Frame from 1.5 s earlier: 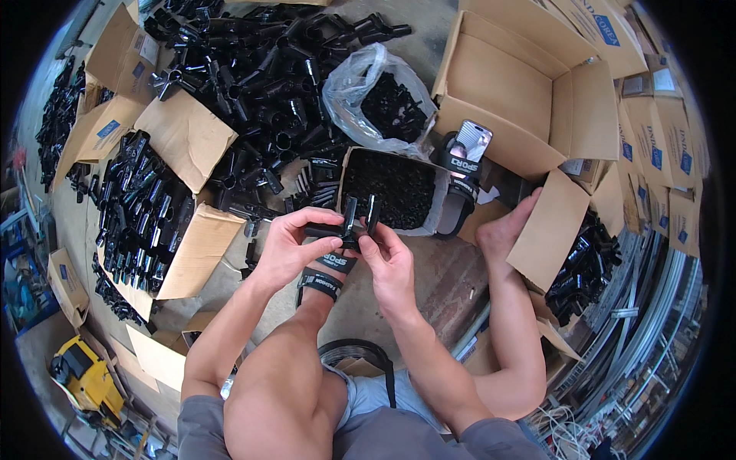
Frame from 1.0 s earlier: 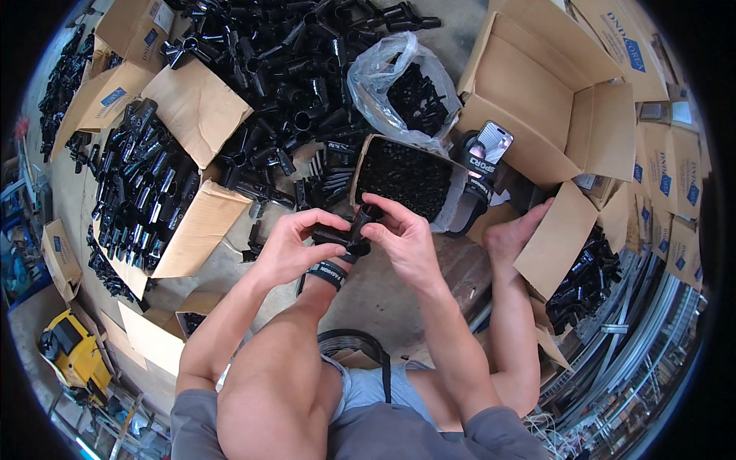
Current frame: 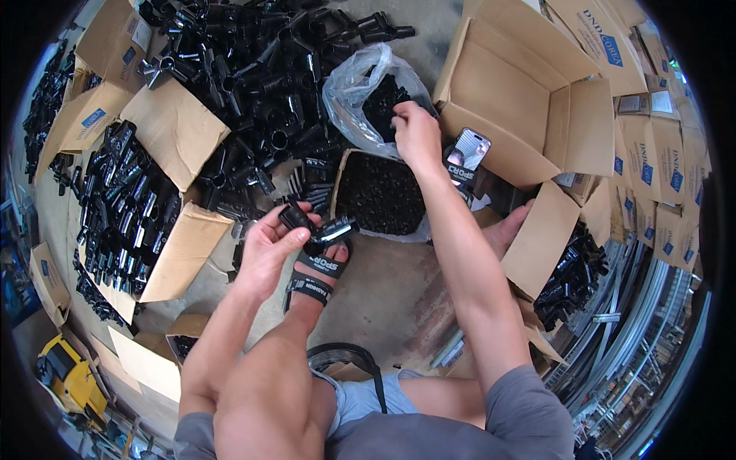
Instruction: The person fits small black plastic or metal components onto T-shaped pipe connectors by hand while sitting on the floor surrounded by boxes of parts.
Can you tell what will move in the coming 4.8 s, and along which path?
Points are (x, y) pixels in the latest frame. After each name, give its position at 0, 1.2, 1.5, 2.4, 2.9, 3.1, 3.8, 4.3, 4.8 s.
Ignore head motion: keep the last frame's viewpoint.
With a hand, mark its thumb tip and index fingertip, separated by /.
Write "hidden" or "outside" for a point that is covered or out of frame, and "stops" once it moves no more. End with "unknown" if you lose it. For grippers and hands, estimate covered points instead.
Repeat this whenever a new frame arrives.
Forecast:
black metal pipe connector: (315, 231) (302, 219) (306, 223) (316, 232) (321, 233) (334, 244) (318, 245) (312, 241) (311, 232)
left hand: (308, 231)/(306, 205) (276, 212)/(294, 201) (288, 220)/(294, 202) (305, 246)/(296, 214) (316, 257)/(312, 222) (315, 264)/(312, 225) (301, 240)/(310, 226) (296, 235)/(301, 219) (297, 229)/(300, 213)
right hand: (399, 118)/(399, 108) (333, 229)/(339, 222) (332, 231)/(338, 222) (332, 239)/(331, 236) (341, 237)/(331, 235) (341, 233)/(330, 236) (373, 194)/(382, 187) (373, 194)/(382, 188) (366, 209)/(365, 201)

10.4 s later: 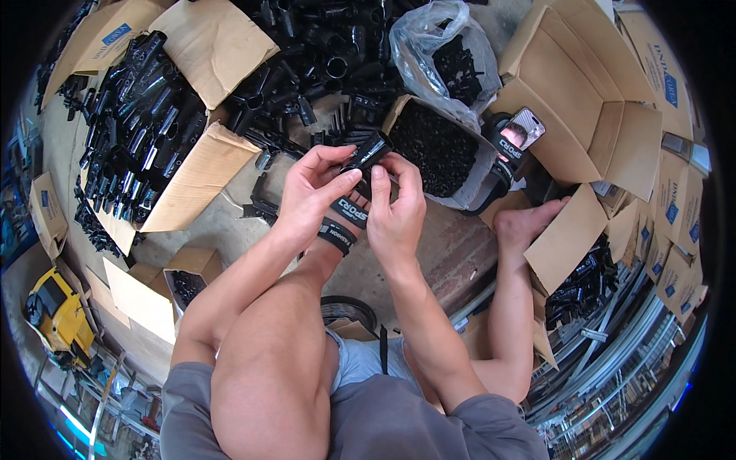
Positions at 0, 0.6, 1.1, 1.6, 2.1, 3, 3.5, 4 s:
black metal pipe connector: (365, 162) (359, 159) (359, 189) (368, 185) (344, 147) (360, 150) (362, 159) (370, 182)
left hand: (354, 175)/(351, 150) (349, 174)/(345, 148) (356, 197)/(365, 174) (357, 184)/(360, 164) (321, 141)/(339, 139) (336, 142)/(351, 135) (354, 162)/(348, 133) (358, 169)/(367, 161)
right hand: (377, 170)/(382, 166) (364, 174)/(374, 158) (374, 212)/(378, 188) (470, 75)/(466, 75) (457, 80)/(457, 77) (400, 170)/(404, 160) (390, 173)/(391, 166) (382, 172)/(373, 167)

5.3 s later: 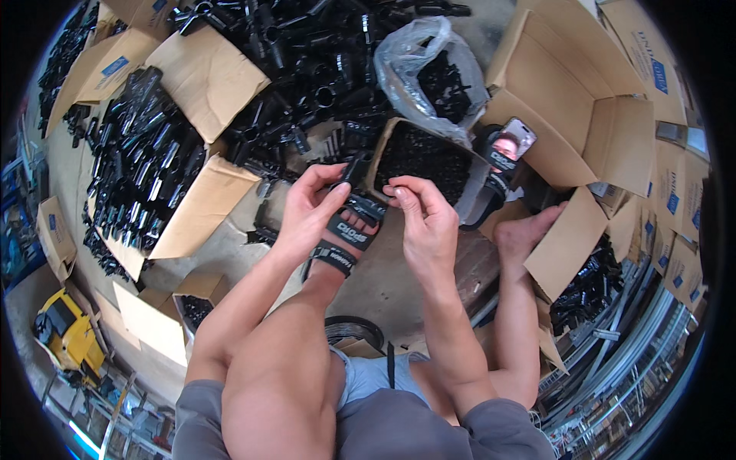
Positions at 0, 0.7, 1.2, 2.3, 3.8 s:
black metal pipe connector: (357, 191) (350, 182) (352, 180) (357, 182) (551, 420)
left hand: (347, 186)/(346, 170) (347, 191)/(343, 173) (348, 193)/(343, 174) (351, 190)/(347, 168) outside
right hand: (400, 188)/(395, 179) (365, 187)/(362, 183) (364, 191)/(366, 184) (365, 189)/(368, 182) (560, 433)/(567, 414)

